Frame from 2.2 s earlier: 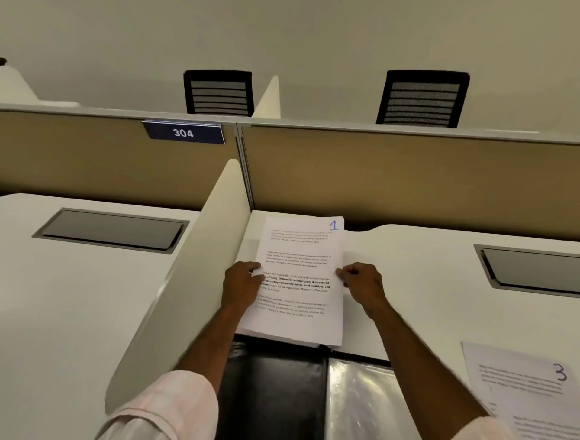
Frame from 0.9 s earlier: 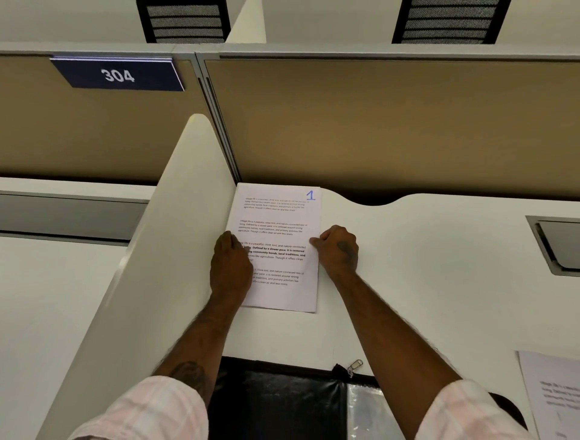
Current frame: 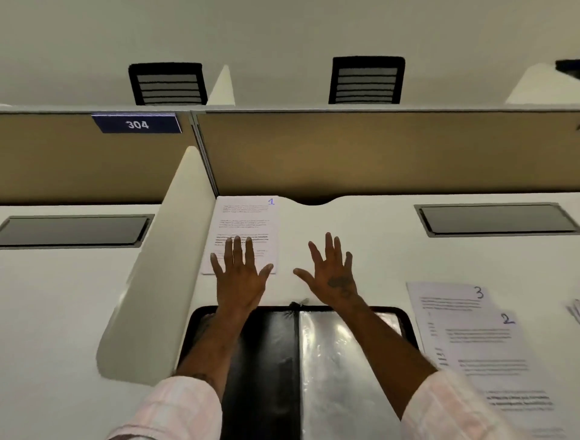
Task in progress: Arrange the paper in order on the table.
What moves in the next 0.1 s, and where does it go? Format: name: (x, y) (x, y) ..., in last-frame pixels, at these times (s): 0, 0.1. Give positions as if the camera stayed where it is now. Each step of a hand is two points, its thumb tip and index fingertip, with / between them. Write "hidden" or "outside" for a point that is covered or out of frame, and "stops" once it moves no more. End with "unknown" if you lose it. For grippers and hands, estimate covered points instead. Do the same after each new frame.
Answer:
left hand: (268, 266)/(246, 244) (287, 279)/(261, 252)
right hand: (297, 265)/(314, 244) (317, 281)/(333, 258)

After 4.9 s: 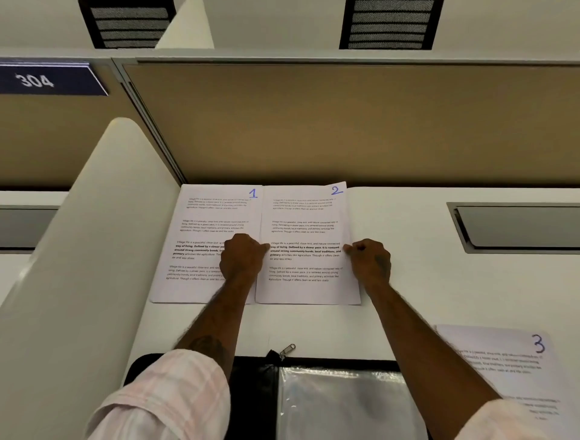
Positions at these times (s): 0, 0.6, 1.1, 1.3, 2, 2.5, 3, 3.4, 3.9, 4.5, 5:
printed sheet numbered 3: (512, 381) (512, 381) (512, 381) (512, 381) (498, 417) (497, 400) (438, 279) (396, 246) (394, 244) (405, 244) (405, 244)
left hand: (269, 243)/(257, 248) (301, 317)/(268, 277) outside/(388, 373) outside/(438, 406) outside/(467, 425) (502, 423)/(465, 399) (411, 277)/(398, 287) (368, 241)/(356, 247) (362, 240)/(346, 244) (483, 306)/(426, 274) outside
right hand: (347, 243)/(352, 250) (353, 335)/(376, 293) outside/(511, 404) outside/(558, 425) outside (575, 416)/(575, 425) (503, 280)/(520, 297) (442, 238)/(446, 247) (435, 236)/(443, 245) (543, 316)/(552, 282) outside

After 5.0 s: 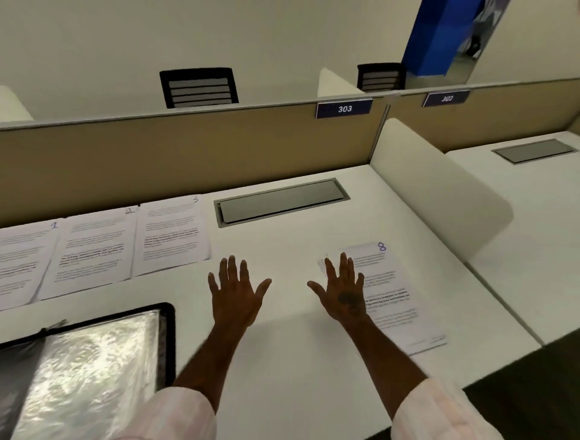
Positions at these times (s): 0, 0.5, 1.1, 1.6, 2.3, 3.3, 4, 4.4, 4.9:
printed sheet numbered 4: hidden hidden hidden hidden hidden hidden hidden (362, 332) (351, 339)
printed sheet numbered 5: hidden hidden hidden hidden hidden (357, 336) (377, 324) stops
printed sheet numbered 6: hidden hidden hidden hidden (267, 333) (245, 332) stops
paper stack with top sheet numbered 8: (385, 295) (385, 295) (357, 306) (347, 308) (329, 302) (355, 315) (373, 308) (376, 313) (404, 298)
left hand: (267, 280)/(242, 271) (368, 303)/(335, 295) (373, 304)/(343, 305) (340, 309)/(341, 309) (237, 328)/(227, 338) (301, 330)/(297, 343) (358, 309)/(362, 316) (362, 315)/(359, 329) (321, 340)/(317, 347)
right hand: (312, 277)/(329, 270) (399, 296)/(412, 280) (401, 302)/(414, 284) (389, 295)/(390, 293) (362, 293)/(360, 290) (392, 303)/(386, 301) (431, 299)/(409, 295) (431, 300)/(416, 300) (454, 289)/(448, 287)

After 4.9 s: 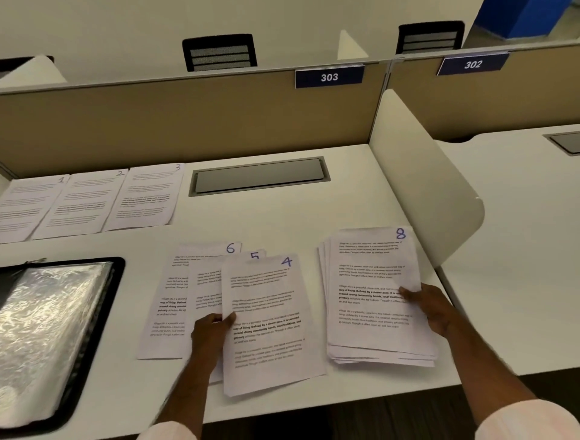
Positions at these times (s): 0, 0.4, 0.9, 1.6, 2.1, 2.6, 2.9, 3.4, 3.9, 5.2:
printed sheet numbered 4: (269, 322) (269, 324) (262, 323) (215, 316) (210, 263) (197, 204) (202, 189) (207, 189) stops
printed sheet numbered 5: (210, 295) (210, 295) (210, 295) (210, 295) (210, 295) (210, 295) (210, 295) (210, 295) (210, 295) (180, 322)
paper stack with top sheet numbered 8: (378, 294) (374, 296) (398, 292) stops
left hand: (235, 316)/(230, 322) (234, 318)/(230, 324) (228, 317)/(225, 318) (179, 319)/(179, 321) (173, 266)/(169, 276) (167, 207)/(161, 214) (176, 189)/(171, 195) (184, 191)/(177, 196) (183, 190)/(174, 197) (210, 317)/(176, 303)
right hand: (397, 293)/(397, 290) (396, 290)/(408, 287) (342, 289)/(345, 284) (257, 304)/(260, 310) (248, 250)/(249, 258) (230, 196)/(232, 203) (230, 182)/(234, 188) (233, 180)/(237, 186) (236, 179)/(241, 188) (242, 309)/(271, 291)

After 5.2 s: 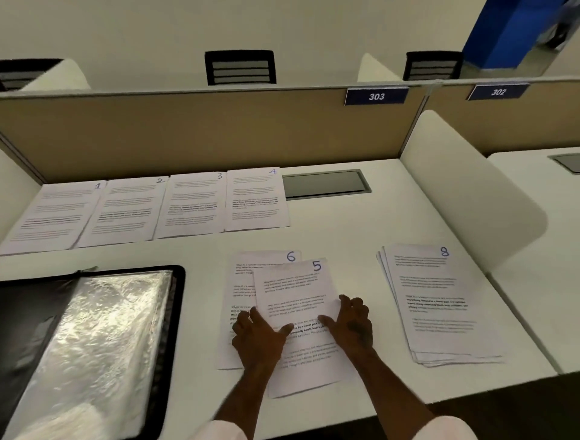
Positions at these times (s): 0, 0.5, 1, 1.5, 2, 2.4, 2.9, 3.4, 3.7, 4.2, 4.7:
printed sheet numbered 5: (301, 325) (299, 325) (296, 325) (301, 313) (320, 246) (323, 211) (317, 199) (316, 197) stops
printed sheet numbered 6: (240, 299) (240, 299) (240, 299) (240, 299) (240, 299) (240, 299) (240, 299) (240, 299) (240, 299) (240, 299) (271, 307)
left hand: (293, 323)/(251, 310) (296, 325)/(255, 321) (297, 329)/(263, 321) (283, 311)/(270, 305) (291, 240)/(291, 243) (296, 204)/(293, 209) (293, 193)/(286, 197) (292, 194)/(285, 199) (289, 193)/(279, 197) (283, 255)/(257, 234) (259, 316)/(226, 293)
right hand: (320, 315)/(342, 297) (330, 314)/(349, 305) (330, 316)/(342, 308) (342, 298)/(351, 306) (359, 234)/(362, 246) (353, 195)/(354, 203) (341, 186)/(343, 192) (339, 189)/(342, 195) (339, 194)/(351, 198) (312, 256)/(328, 238) (285, 310)/(309, 287)

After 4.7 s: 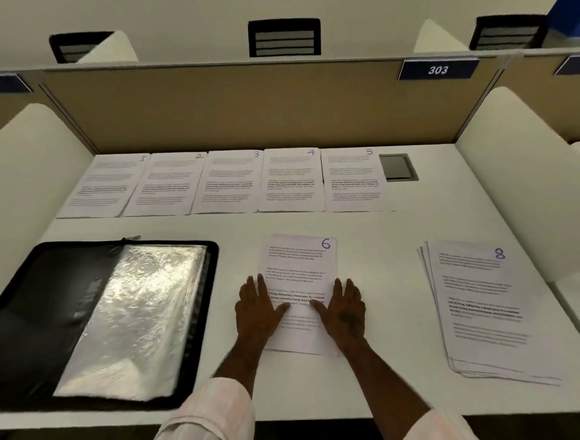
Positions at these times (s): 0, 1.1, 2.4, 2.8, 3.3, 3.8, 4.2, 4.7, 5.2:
printed sheet numbered 6: (299, 292) (311, 306) (426, 204) (418, 185) (417, 183) (420, 178) stops
paper stack with top sheet numbered 8: (485, 307) (485, 307) (485, 307) (485, 307) (485, 307) (485, 307) (485, 307) (462, 308) (466, 314)
left hand: (288, 302)/(257, 275) (289, 307)/(269, 292) (408, 193)/(406, 197) (398, 176)/(392, 180) (395, 176)/(385, 179) (407, 195)/(392, 194) (444, 262)/(412, 255) (471, 311)/(435, 292) (463, 303)/(448, 302)
right hand: (315, 299)/(341, 278) (343, 299)/(347, 302) (470, 191)/(468, 198) (450, 175)/(451, 180) (445, 176)/(449, 181) (461, 197)/(466, 195) (495, 263)/(505, 255) (514, 313)/(532, 311) (512, 320)/(517, 316)

